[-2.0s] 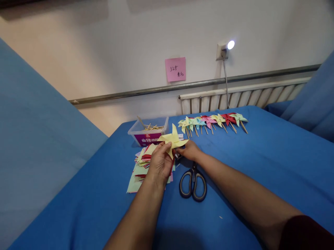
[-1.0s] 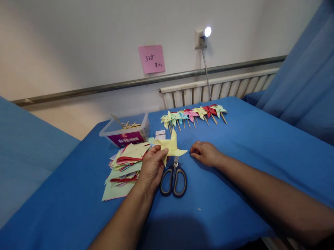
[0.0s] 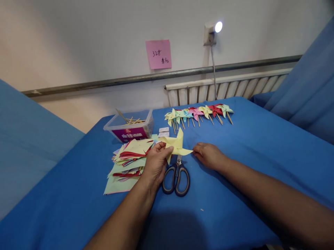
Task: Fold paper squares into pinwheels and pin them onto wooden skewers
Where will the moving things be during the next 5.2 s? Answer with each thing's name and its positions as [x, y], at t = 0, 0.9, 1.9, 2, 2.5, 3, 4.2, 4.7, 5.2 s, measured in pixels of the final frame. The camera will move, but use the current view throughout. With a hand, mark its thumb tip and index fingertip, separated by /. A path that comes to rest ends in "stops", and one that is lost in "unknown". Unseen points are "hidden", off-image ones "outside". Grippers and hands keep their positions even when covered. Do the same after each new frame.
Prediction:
yellow paper pinwheel: [176, 146] [176, 146] [178, 146] [180, 147] [183, 147] stops
left hand: [175, 148]/[168, 145] [175, 147]/[168, 145] [178, 149]/[171, 146] [180, 150]/[173, 147] [187, 152]/[177, 149] [188, 152]/[180, 148] stops

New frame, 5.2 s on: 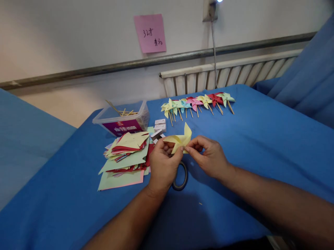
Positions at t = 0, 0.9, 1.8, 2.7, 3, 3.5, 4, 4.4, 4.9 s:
right hand: [188, 148]/[188, 151] [184, 148]/[185, 143] [186, 149]/[185, 146] [187, 149]/[185, 144] [187, 147]/[186, 144] [187, 149]/[186, 145] [187, 147]/[185, 145] [188, 147]/[184, 143] [189, 147]/[185, 147]

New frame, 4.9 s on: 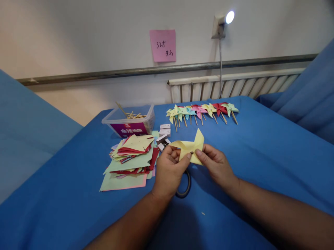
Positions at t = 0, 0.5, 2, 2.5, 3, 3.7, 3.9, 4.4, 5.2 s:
yellow paper pinwheel: [191, 151] [190, 151] [185, 144] [178, 145] [189, 152] [192, 154] [191, 155] [144, 131] [173, 144]
left hand: [194, 153]/[185, 147] [193, 154]/[186, 146] [197, 157]/[193, 148] [183, 149]/[183, 146] [191, 154]/[190, 150] [192, 155]/[190, 152] [193, 156]/[189, 153] [146, 134]/[140, 131] [174, 147]/[170, 141]
right hand: [196, 153]/[191, 153] [193, 154]/[189, 149] [193, 151]/[190, 152] [183, 168]/[180, 150] [195, 151]/[196, 146] [191, 154]/[194, 147] [193, 154]/[193, 148] [191, 151]/[192, 150] [192, 142]/[192, 141]

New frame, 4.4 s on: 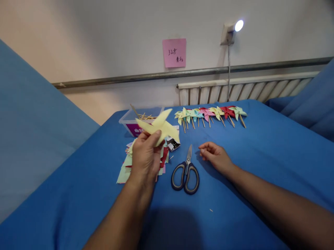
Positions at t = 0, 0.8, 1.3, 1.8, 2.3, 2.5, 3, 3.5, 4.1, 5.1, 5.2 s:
yellow paper pinwheel: [159, 129] [183, 142] [197, 161] [195, 161] [192, 149] [190, 145] [183, 139] [186, 142] [189, 144] stops
wooden skewer: hidden hidden hidden hidden [196, 109] [208, 128] [199, 151] [200, 169] stops
left hand: [162, 131]/[156, 129] [185, 145]/[181, 139] [198, 161]/[191, 159] [199, 162]/[191, 160] [194, 151]/[190, 147] [191, 147]/[187, 144] [186, 142]/[180, 141] [188, 144]/[183, 143] [192, 146]/[186, 145] [196, 148]/[189, 146] [196, 149]/[189, 146]
right hand: [200, 150]/[200, 149] [200, 141]/[201, 141] [145, 122]/[142, 119] [144, 118]/[144, 119] [200, 116]/[201, 123] [218, 129]/[218, 133] [204, 146]/[205, 148] [194, 154]/[192, 155] [194, 159]/[193, 159] [193, 162]/[195, 164] [192, 162]/[196, 164]

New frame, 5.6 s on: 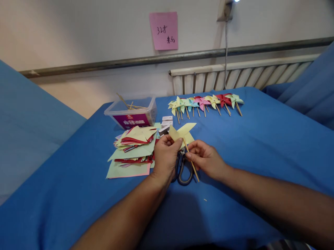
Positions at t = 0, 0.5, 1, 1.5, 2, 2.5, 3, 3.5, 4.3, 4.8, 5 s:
wooden skewer: [192, 160] [198, 140] [186, 141] [187, 141] [187, 142] stops
right hand: [185, 154]/[188, 153] [197, 141]/[192, 135] [186, 143]/[184, 142] [186, 143]/[186, 141] [186, 144]/[188, 143] [186, 144]/[190, 145] stops

